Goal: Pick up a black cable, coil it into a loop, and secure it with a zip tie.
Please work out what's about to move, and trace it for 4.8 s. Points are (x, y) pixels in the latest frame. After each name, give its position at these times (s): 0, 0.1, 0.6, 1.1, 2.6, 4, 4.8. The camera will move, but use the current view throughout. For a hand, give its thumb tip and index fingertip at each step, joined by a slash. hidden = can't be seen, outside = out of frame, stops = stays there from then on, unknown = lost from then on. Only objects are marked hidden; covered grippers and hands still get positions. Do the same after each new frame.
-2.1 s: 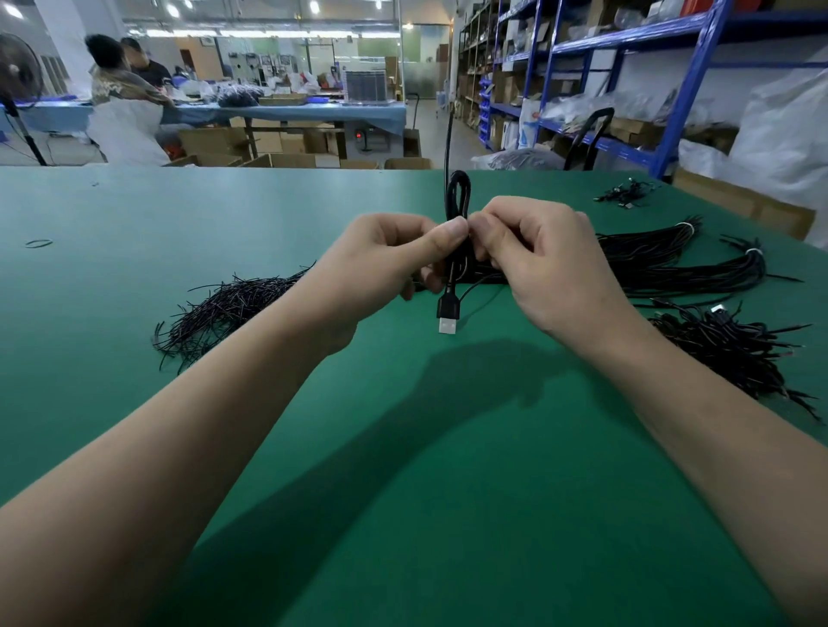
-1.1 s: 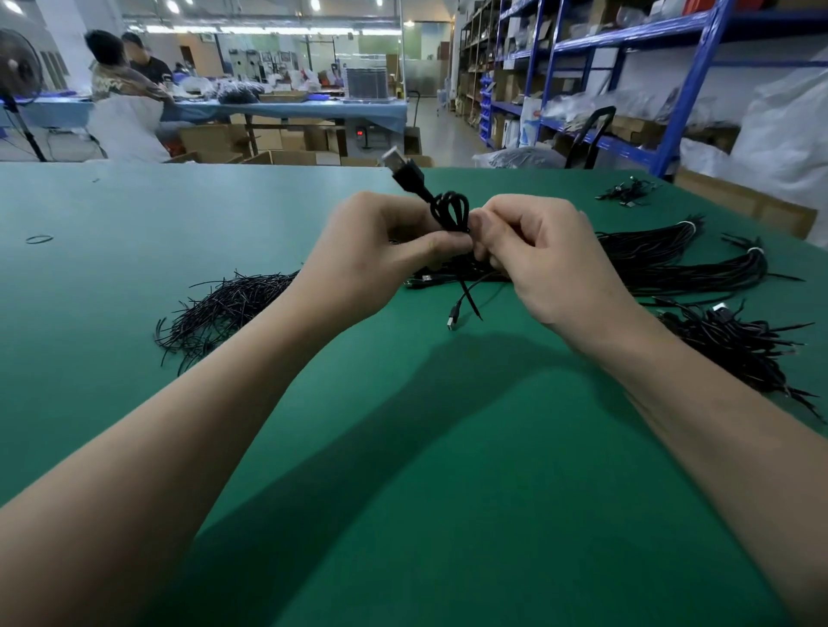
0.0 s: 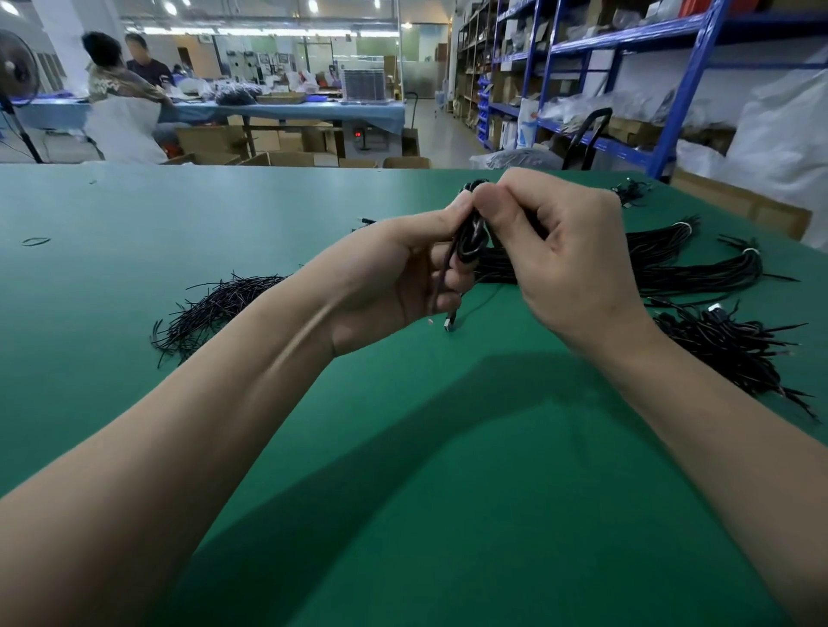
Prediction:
black USB cable with twist tie: (471, 233) (466, 234) (501, 256) (683, 329) hidden hidden hidden
black USB cable: (452, 318) (452, 318) (452, 318) (452, 318) (522, 250) (514, 302) (457, 173)
left hand: (473, 214)/(476, 245) (468, 231)/(475, 254) (482, 256)/(496, 283) (462, 318)/(467, 309) (497, 281)/(488, 306) (494, 335)/(472, 346) (462, 174)/(444, 205)
right hand: (482, 181)/(488, 236) (477, 191)/(497, 239) (476, 228)/(486, 258) (665, 315)/(705, 325) (509, 286)/(557, 259) (510, 284)/(556, 260) (507, 250)/(530, 234)

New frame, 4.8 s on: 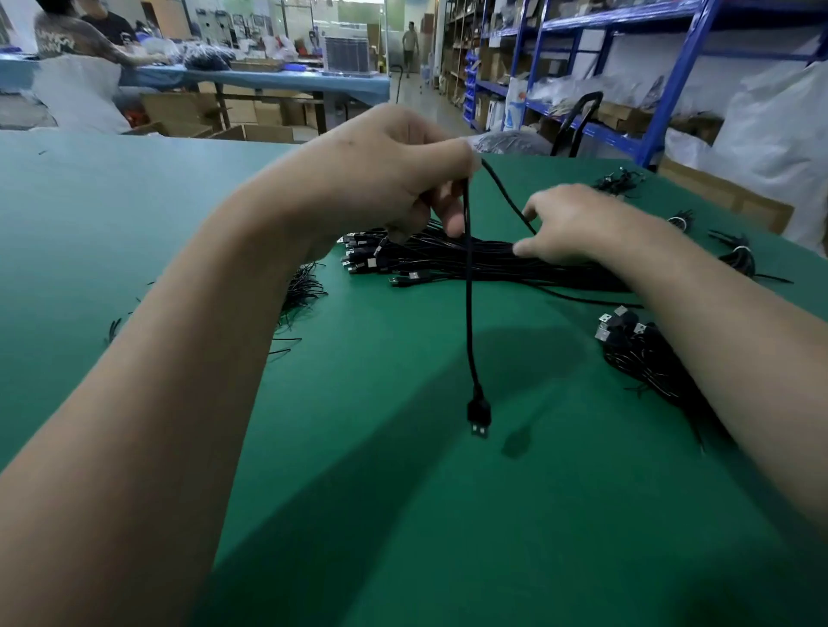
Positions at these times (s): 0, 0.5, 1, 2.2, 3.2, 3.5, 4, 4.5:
black USB cable: (498, 185) (497, 168) (529, 263) (590, 213) (571, 243) (590, 219) (634, 203) (575, 244)
left hand: (471, 167)/(450, 204) (465, 112)/(448, 169) (486, 196)/(498, 191) (557, 128)/(540, 157) (567, 168)/(496, 215) (528, 102)/(519, 176) (568, 249)/(572, 284) (561, 159)/(513, 209)
right hand: (507, 248)/(531, 230) (480, 194)/(420, 273) (483, 224)/(517, 279) (574, 196)/(597, 245) (542, 185)/(511, 266) (561, 169)/(554, 226) (635, 130)/(593, 164) (546, 194)/(533, 272)

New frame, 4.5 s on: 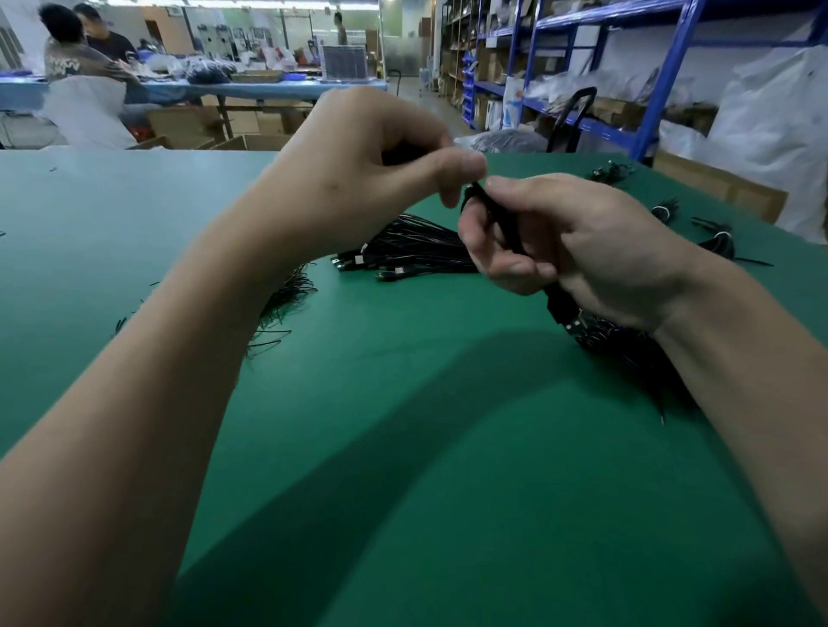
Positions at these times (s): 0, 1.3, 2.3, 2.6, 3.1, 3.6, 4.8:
black USB cable: (505, 226) (512, 243) (512, 242) (517, 272) (526, 303) (446, 374) (466, 359)
left hand: (490, 153)/(456, 199) (515, 205)/(486, 202) (495, 212)/(482, 208) (493, 252)/(519, 211) (483, 285)/(464, 293) (428, 365)/(434, 387) (447, 384)/(460, 372)
right hand: (484, 184)/(474, 254) (488, 197)/(479, 254) (485, 188)/(465, 251) (487, 260)/(458, 294) (478, 296)/(480, 315) (433, 349)/(437, 331) (444, 323)/(424, 363)

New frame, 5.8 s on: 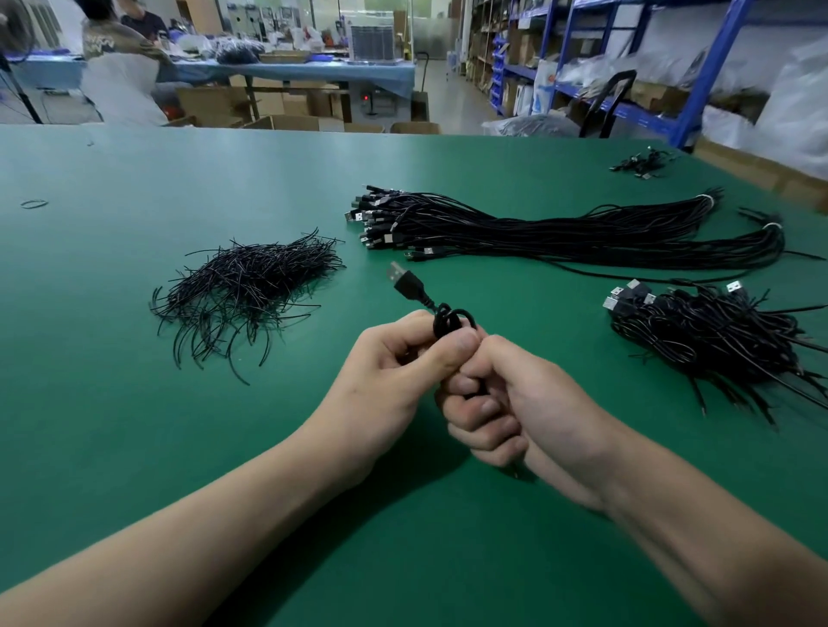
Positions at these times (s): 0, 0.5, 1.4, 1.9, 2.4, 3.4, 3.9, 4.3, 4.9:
black USB cable: (459, 349) (461, 353) (497, 340) (494, 340) (484, 331) (462, 335) (464, 343) (456, 338) (446, 345)
black twist tie: hidden hidden hidden (323, 285) (478, 324) (473, 327) (482, 333) (474, 331) (465, 332)
left hand: (474, 333)/(486, 351) (456, 326)/(458, 372) (298, 289)/(305, 279) (312, 283)/(317, 285) (467, 330)/(473, 327) (454, 337)/(433, 309) (463, 344)/(467, 316) (455, 340)/(459, 312) (447, 340)/(454, 318)
right hand: (460, 376)/(481, 387) (464, 349)/(453, 382) (492, 328)/(485, 361) (488, 327)/(484, 364) (481, 321)/(473, 363) (459, 347)/(454, 382) (451, 355)/(447, 389) (437, 354)/(436, 395) (461, 344)/(466, 347)

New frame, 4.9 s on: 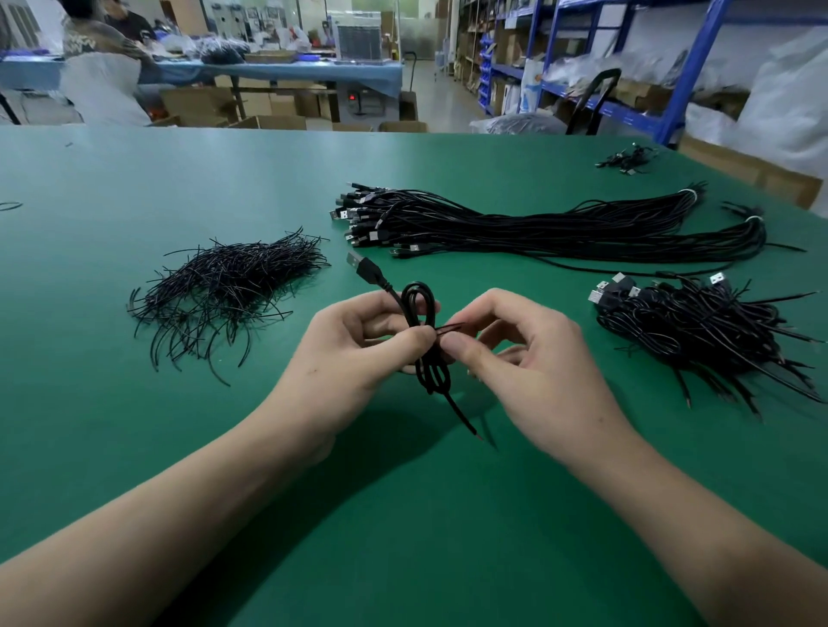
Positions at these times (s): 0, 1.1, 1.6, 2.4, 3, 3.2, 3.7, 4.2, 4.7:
black twist tie: (448, 327) (456, 331) (450, 341) (455, 343) (451, 341) (441, 342) (429, 342) (446, 337) (457, 347)
left hand: (430, 335)/(437, 313) (438, 344)/(449, 331) (435, 342)/(442, 332) (431, 342)/(451, 327) (430, 339)/(436, 332) (422, 339)/(426, 331) (409, 329)/(413, 317) (422, 326)/(427, 315) (436, 342)/(440, 328)
right hand: (443, 339)/(448, 341) (450, 341)/(463, 352) (457, 325)/(466, 362) (460, 323)/(461, 359) (462, 323)/(476, 361) (452, 331)/(469, 355) (436, 352)/(439, 354) (457, 320)/(456, 366) (460, 317)/(468, 364)

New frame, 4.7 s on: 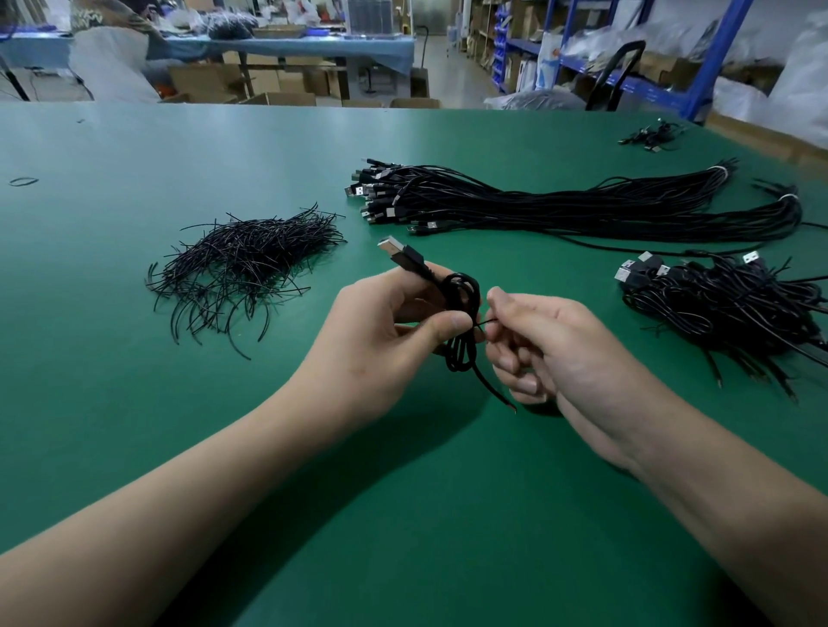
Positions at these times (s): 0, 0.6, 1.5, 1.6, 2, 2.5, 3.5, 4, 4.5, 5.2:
black USB cable: (459, 322) (473, 316) (499, 314) (495, 323) (501, 312) (493, 310) (487, 321) (498, 316) (494, 313) (506, 310)
black twist tie: (483, 322) (486, 322) (499, 309) (499, 308) (496, 306) (493, 304) (495, 308) (496, 310) (499, 308) (502, 306)
left hand: (461, 317)/(466, 303) (467, 309)/(481, 294) (465, 314)/(452, 239) (485, 333)/(484, 294) (476, 317)/(470, 315) (478, 301)/(469, 271) (483, 310)/(475, 338) (470, 308)/(448, 287) (484, 321)/(486, 324) (470, 316)/(456, 282)
right hand: (486, 291)/(494, 339) (487, 301)/(497, 349) (506, 281)/(516, 341) (499, 288)/(498, 340) (489, 286)/(491, 350) (515, 270)/(519, 333) (505, 276)/(496, 347) (508, 270)/(517, 338) (496, 286)/(493, 345) (514, 268)/(527, 334)

